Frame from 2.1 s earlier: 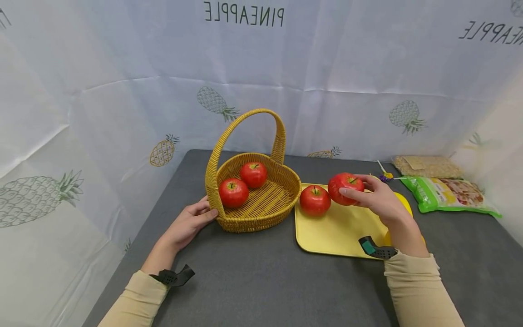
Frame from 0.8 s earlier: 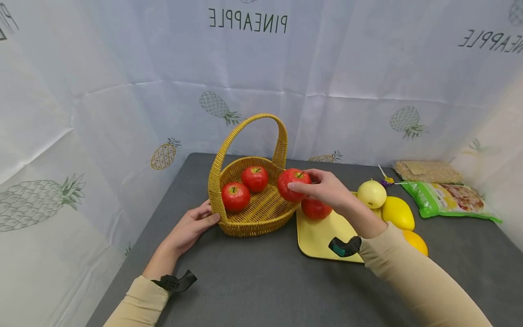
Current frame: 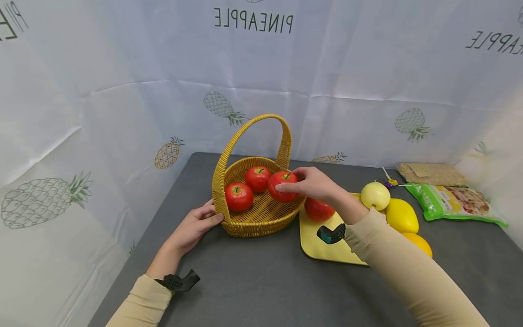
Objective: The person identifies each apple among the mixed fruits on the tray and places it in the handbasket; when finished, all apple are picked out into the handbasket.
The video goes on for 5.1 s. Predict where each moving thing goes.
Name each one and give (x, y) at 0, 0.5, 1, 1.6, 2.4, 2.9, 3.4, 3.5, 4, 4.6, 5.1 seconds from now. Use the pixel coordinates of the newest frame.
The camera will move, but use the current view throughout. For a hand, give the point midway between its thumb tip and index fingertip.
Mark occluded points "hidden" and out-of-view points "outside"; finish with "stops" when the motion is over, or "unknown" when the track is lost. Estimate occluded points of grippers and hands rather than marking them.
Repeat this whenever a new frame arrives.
red apple: (283, 186) (277, 192) (271, 201) (264, 209) stops
right hand: (283, 183) (276, 187) (270, 194) (261, 207) (257, 208) (281, 192) (310, 190) (315, 190) (330, 189) (329, 197) (326, 200)

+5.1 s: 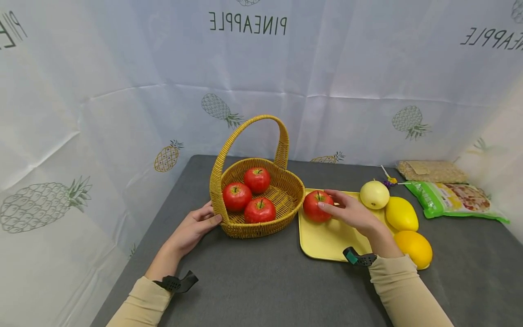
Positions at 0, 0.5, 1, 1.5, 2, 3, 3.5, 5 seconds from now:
red apple: (318, 206) (316, 209) (314, 212) (314, 215) (319, 206) (296, 187) (286, 186) (275, 193)
right hand: (324, 200) (322, 202) (320, 209) (319, 211) (323, 203) (300, 182) (291, 181) (278, 191)

